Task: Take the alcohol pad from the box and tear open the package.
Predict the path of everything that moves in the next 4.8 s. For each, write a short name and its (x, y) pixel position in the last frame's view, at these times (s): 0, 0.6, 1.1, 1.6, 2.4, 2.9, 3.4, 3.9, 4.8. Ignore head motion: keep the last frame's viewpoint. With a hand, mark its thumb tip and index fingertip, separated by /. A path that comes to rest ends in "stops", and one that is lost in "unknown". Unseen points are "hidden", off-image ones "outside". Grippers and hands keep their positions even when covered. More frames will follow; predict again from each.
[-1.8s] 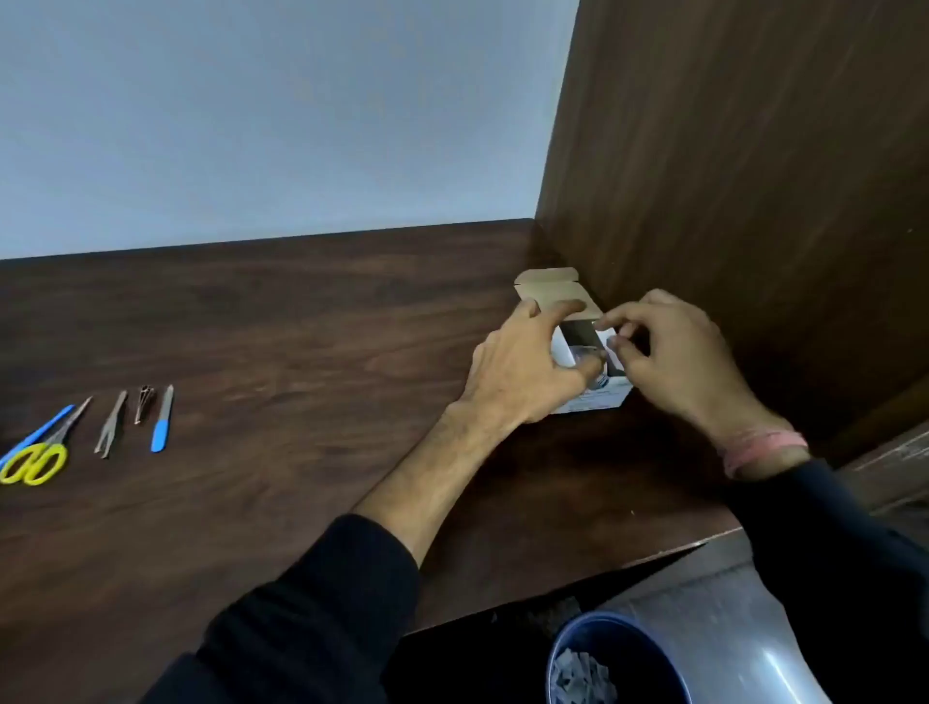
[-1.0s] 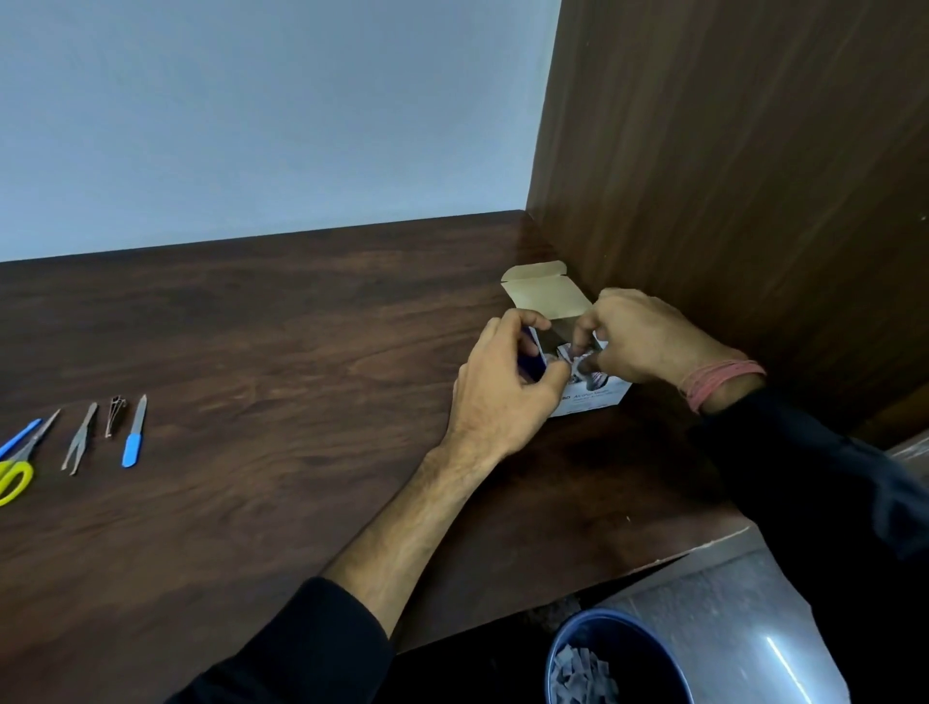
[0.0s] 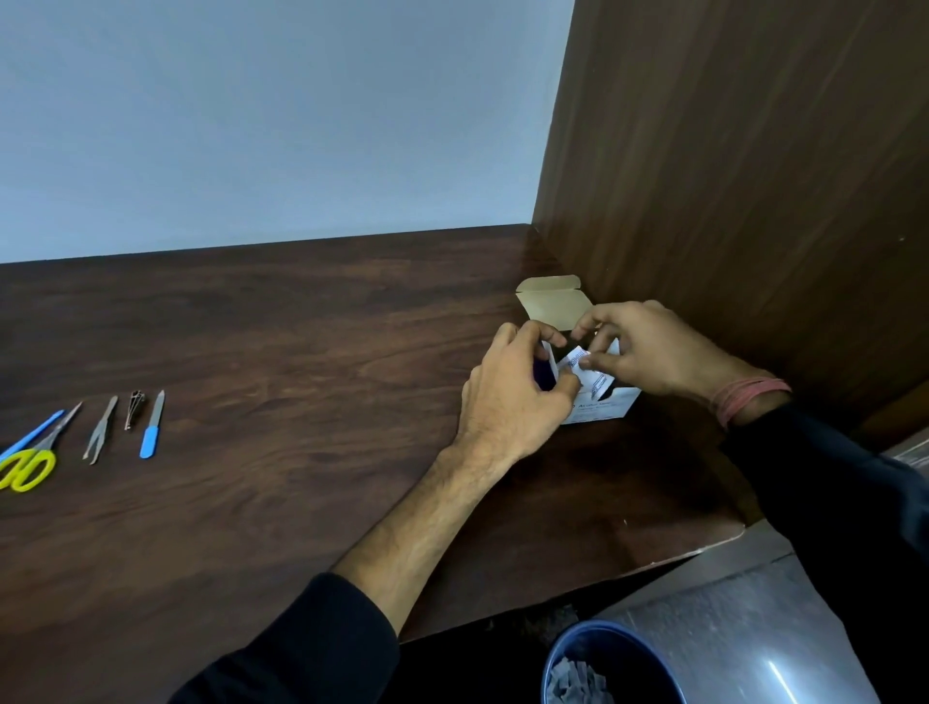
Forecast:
small white printed alcohol pad packet: (586, 373) (569, 293) (406, 300) (301, 307) (309, 308) (307, 304) (305, 312) (301, 305) (304, 316)
left hand: (576, 367)/(561, 340) (566, 328)/(536, 300) (402, 311)/(410, 306) (290, 313)/(302, 308) (296, 315)/(296, 310) (309, 319)/(308, 319) (305, 319)/(306, 325) (301, 318)/(301, 316) (295, 320)/(292, 314)
right hand: (582, 365)/(574, 341) (593, 286)/(579, 277) (421, 304)/(417, 284) (323, 304)/(310, 302) (327, 311)/(315, 308) (322, 323)/(330, 303) (325, 324)/(322, 314) (322, 322)/(315, 312) (319, 321)/(321, 318)

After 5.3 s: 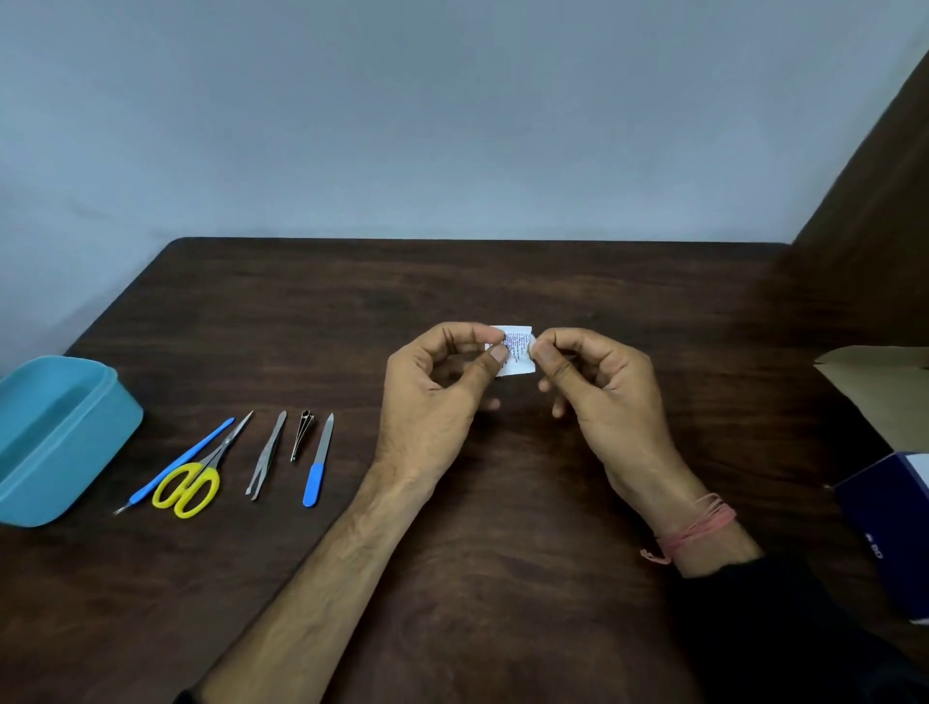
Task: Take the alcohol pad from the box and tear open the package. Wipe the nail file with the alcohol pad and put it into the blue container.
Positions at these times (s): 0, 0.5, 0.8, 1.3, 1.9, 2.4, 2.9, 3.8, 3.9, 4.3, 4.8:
small white printed alcohol pad packet: (512, 350) (500, 353) (499, 356) (502, 361) (494, 366) (517, 383) (671, 396) (678, 400) stops
small white alcohol pad: hidden hidden hidden hidden hidden hidden (661, 379) (537, 404) (483, 416) (377, 440) (386, 441)
left hand: (499, 355)/(497, 347) (505, 355)/(506, 342) (505, 357)/(507, 352) (504, 358)/(508, 356) (490, 346)/(494, 342) (528, 366)/(520, 353) (656, 385)/(640, 382) (544, 417)/(538, 397) (489, 429)/(488, 408) (336, 460)/(303, 454) (312, 462)/(295, 474)
right hand: (542, 352)/(534, 353) (542, 352)/(534, 357) (531, 356)/(531, 351) (538, 352)/(537, 353) (525, 370)/(528, 369) (537, 383)/(541, 381) (675, 386)/(681, 380) (552, 405)/(548, 399) (498, 418)/(496, 414) (374, 441)/(387, 441) (390, 436)/(383, 437)

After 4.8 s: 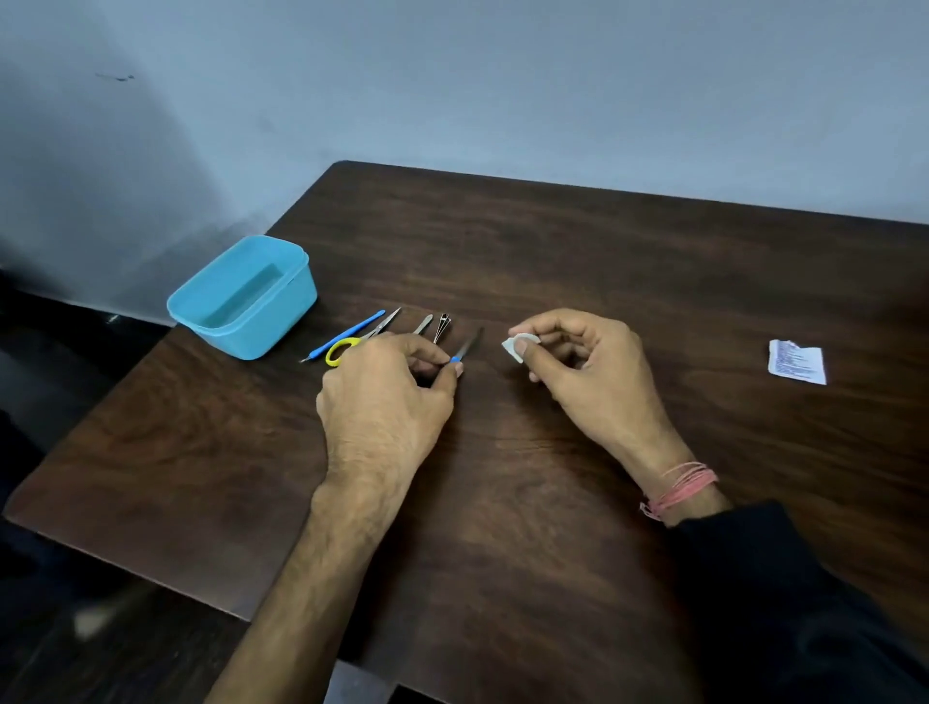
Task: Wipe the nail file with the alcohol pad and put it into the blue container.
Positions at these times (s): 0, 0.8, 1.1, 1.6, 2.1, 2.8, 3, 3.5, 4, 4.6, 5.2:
small white alcohol pad: (518, 345) (684, 277) (670, 288) (650, 285) (676, 286) (707, 266) (673, 281) (673, 279) (664, 284) (672, 284) (685, 281)
metal nail file with blue handle: (456, 359) (632, 295) (641, 306) (624, 304) (625, 302) (630, 299) (628, 300) (632, 298) stops
left hand: (453, 352)/(438, 359) (631, 293)/(645, 291) (646, 309)/(649, 309) (621, 300)/(653, 294) (613, 296)/(648, 293) (624, 295)/(652, 286) (622, 294)/(651, 288) (627, 293)/(657, 287) stops
right hand: (522, 342)/(517, 341) (682, 289)/(689, 266) (671, 296)/(677, 287) (670, 304)/(666, 283) (682, 296)/(680, 301) (718, 280)/(714, 285) (684, 300)/(681, 293) (683, 301)/(678, 286) (678, 306)/(675, 292) (686, 304)/(683, 286) (692, 301)/(692, 289)

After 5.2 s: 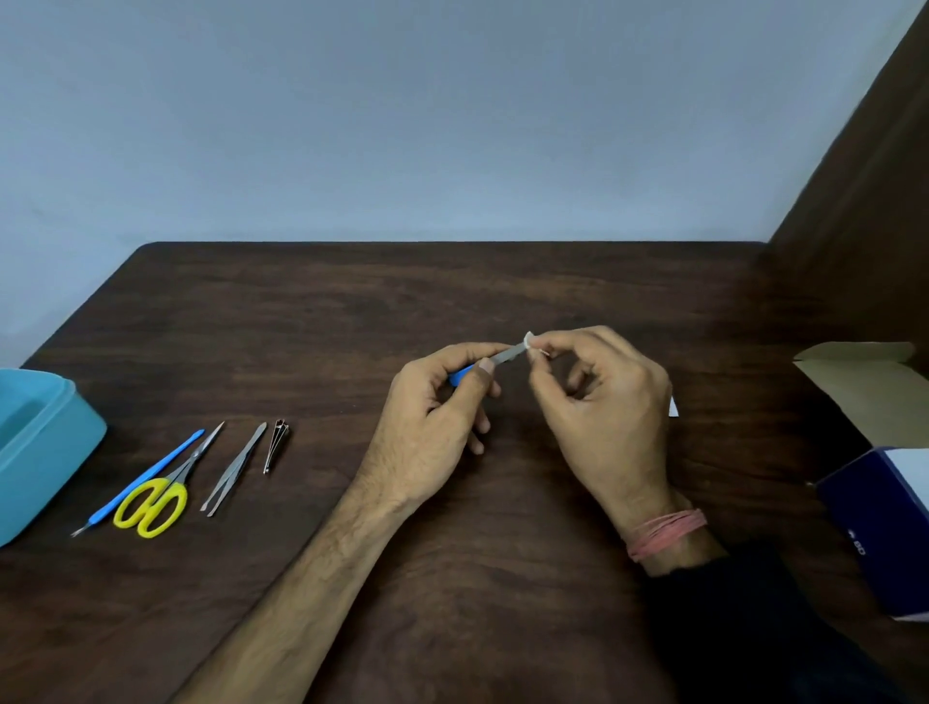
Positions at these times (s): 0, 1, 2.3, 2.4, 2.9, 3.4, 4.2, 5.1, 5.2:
small white alcohol pad: (528, 340) (509, 352) (536, 334) (524, 342) (543, 331) (526, 341) (517, 343) (490, 366) (500, 360)
metal nail file with blue handle: (488, 363) (488, 366) (510, 355) (508, 354) (509, 353) (508, 355) (519, 340) (516, 349) (517, 347)
right hand: (540, 359)/(537, 347) (528, 368)/(522, 355) (549, 355)/(543, 341) (547, 357)/(541, 344) (556, 346)/(553, 337) (543, 357)/(539, 345) (534, 364)/(528, 349) (521, 371)/(510, 362) (522, 371)/(511, 361)

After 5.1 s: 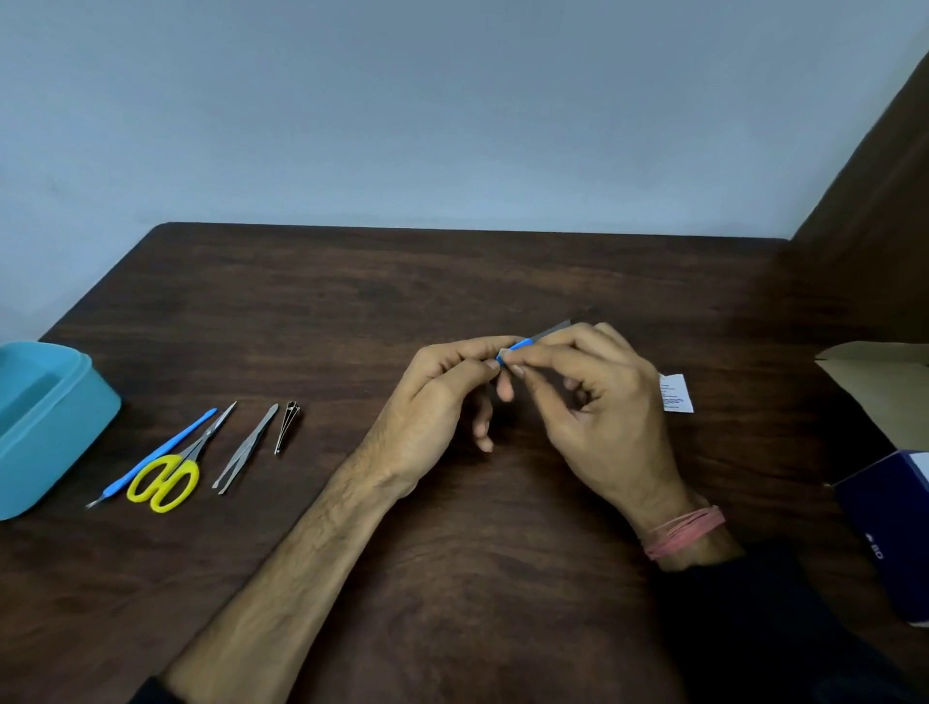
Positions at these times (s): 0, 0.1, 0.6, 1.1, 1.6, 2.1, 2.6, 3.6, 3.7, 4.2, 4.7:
small white alcohol pad: (504, 356) (514, 350) (512, 350) (554, 324) (559, 324) (560, 326) (523, 344) (519, 342) (507, 354) (544, 330) (560, 324)
right hand: (535, 361)/(524, 352) (536, 362)/(525, 351) (537, 359)/(530, 350) (562, 341)/(559, 333) (572, 338)/(569, 329) (572, 339)/(569, 333) (540, 364)/(533, 354) (538, 362)/(532, 353) (532, 366)/(524, 358) (560, 351)/(553, 335) (575, 338)/(572, 326)

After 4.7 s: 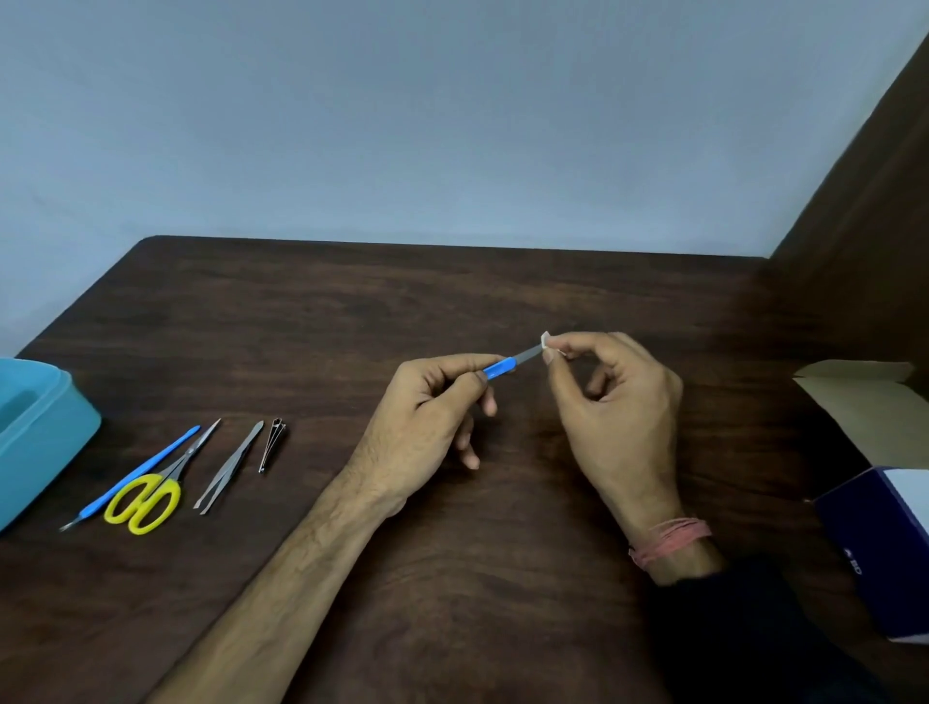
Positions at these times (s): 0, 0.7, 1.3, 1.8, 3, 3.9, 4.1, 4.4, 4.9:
small white alcohol pad: (546, 341) (518, 352) (512, 357) (513, 353) (543, 343) stops
right hand: (561, 355)/(557, 343) (528, 370)/(527, 365) (525, 377)/(520, 363) (529, 371)/(525, 359) (553, 361)/(549, 349) (551, 364)/(548, 350) (547, 365)/(545, 353) (553, 359)/(550, 344) (545, 362)/(542, 344)

